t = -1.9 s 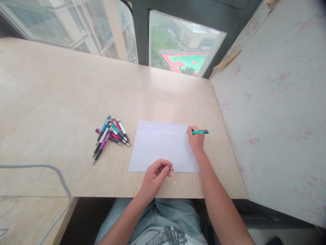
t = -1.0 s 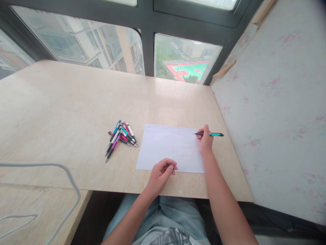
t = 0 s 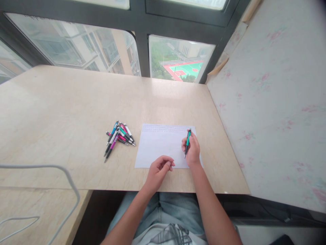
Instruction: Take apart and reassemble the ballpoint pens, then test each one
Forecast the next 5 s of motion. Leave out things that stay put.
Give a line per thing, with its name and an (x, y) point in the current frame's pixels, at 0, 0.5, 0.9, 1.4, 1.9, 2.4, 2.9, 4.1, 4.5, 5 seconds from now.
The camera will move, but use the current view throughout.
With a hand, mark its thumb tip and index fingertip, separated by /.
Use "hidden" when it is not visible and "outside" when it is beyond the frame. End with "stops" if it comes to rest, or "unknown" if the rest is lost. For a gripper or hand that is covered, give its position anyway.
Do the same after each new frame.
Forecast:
green ballpoint pen: (187, 142) (209, 143) (202, 147) (202, 146) (210, 147) (229, 151) (226, 151) (233, 150) stops
right hand: (191, 137)/(187, 131) (208, 144)/(209, 138) (212, 148)/(211, 146) (204, 149)/(204, 151) (213, 151)/(213, 153) (231, 156)/(231, 155) (231, 155)/(230, 153) (234, 149)/(235, 151) stops

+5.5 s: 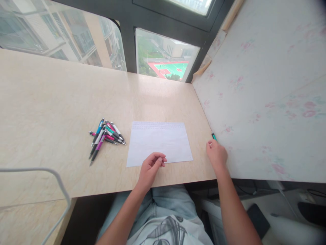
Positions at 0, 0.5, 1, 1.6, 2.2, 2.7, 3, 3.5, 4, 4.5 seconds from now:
purple ballpoint pen: (98, 148) (98, 148) (98, 150) (99, 150) (126, 152) (159, 153) (157, 154) stops
left hand: (163, 158)/(165, 158) (155, 158)/(158, 157) (101, 159)/(100, 154) (100, 155)/(99, 150) (128, 152)/(128, 150) (163, 155)/(160, 152) (161, 155)/(159, 151) (158, 155)/(157, 152) stops
right hand: (209, 144)/(209, 145) (192, 145)/(192, 145) (193, 145)/(194, 145) (193, 145)/(194, 144) (197, 144)/(197, 144) (172, 149)/(173, 160) (172, 149)/(171, 162) (172, 153)/(170, 162) (169, 153)/(168, 157) (170, 152)/(168, 156)

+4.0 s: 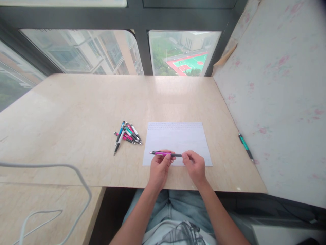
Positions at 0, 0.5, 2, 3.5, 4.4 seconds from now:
purple ballpoint pen: (167, 154) (168, 156) (162, 156) stops
small metal pen tip: hidden hidden (181, 135) (164, 136) (164, 136)
right hand: (183, 156)/(182, 160) (184, 154)/(182, 158) (184, 137)/(182, 137) (175, 136)/(173, 139) (177, 137)/(175, 137)

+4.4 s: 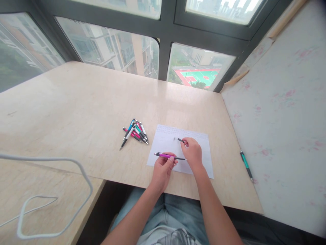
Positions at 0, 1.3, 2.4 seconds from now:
right hand: (183, 142)/(181, 142) (185, 165)/(182, 163) (187, 162)/(186, 158)

